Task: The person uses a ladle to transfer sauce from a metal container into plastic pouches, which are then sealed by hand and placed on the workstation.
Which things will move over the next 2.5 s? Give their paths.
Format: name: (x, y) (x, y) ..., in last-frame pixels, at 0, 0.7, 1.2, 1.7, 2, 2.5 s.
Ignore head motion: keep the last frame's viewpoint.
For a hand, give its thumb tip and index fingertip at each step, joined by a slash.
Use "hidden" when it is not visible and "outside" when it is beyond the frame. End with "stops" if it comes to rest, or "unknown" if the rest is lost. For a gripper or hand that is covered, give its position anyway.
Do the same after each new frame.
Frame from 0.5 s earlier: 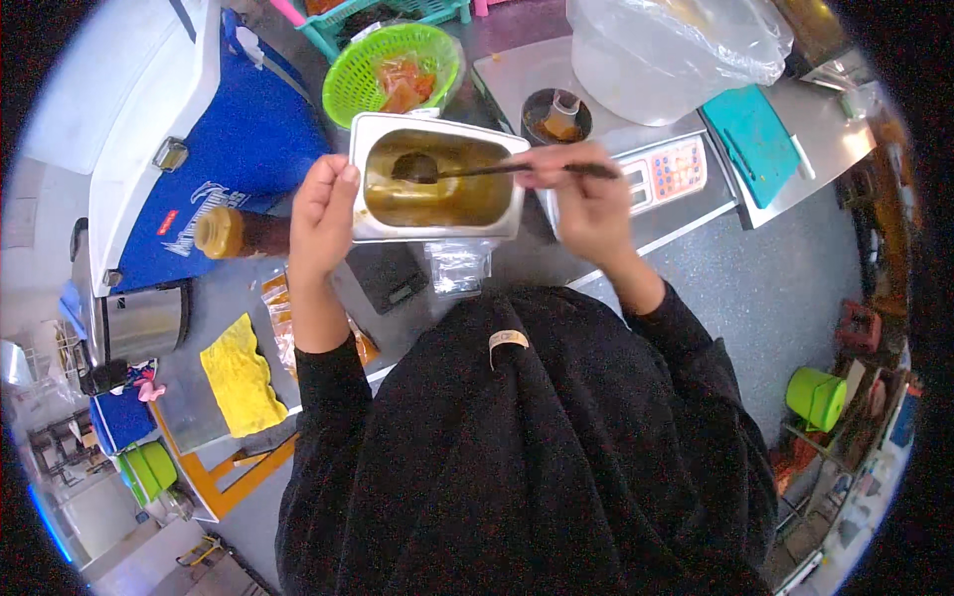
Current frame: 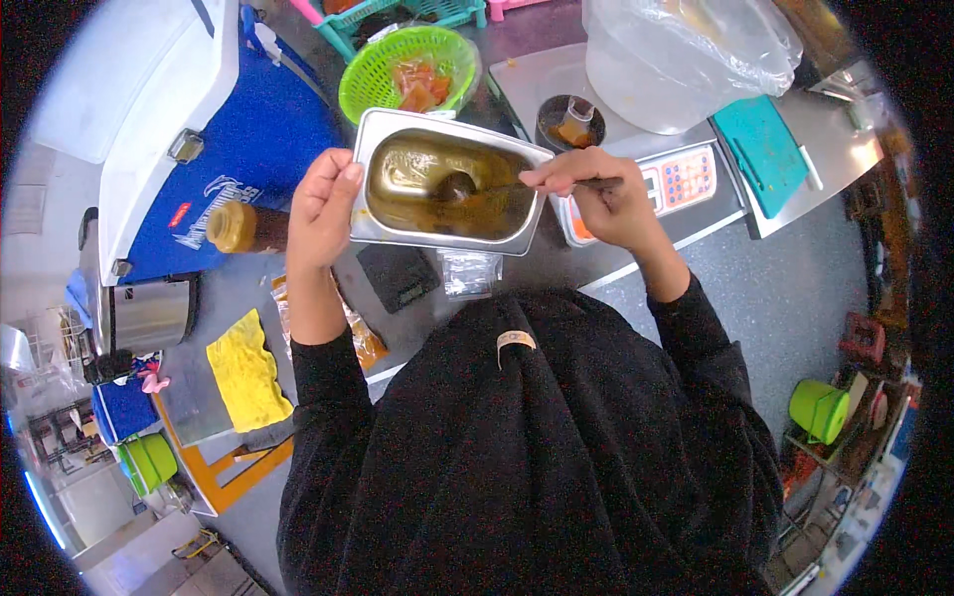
dark-handled ladle: (525, 183) (503, 197) (529, 204) (519, 206) (478, 197) (489, 196)
left hand: (353, 162)/(365, 160) (362, 152)/(376, 154) (359, 146)/(373, 149) (361, 138)/(375, 141) (359, 149)/(371, 149) (337, 152)/(348, 148)
right hand: (565, 185)/(547, 184) (553, 221)/(537, 212) (562, 220)/(545, 210) (563, 228)/(536, 217) (543, 209)/(527, 209) (546, 190)/(535, 194)

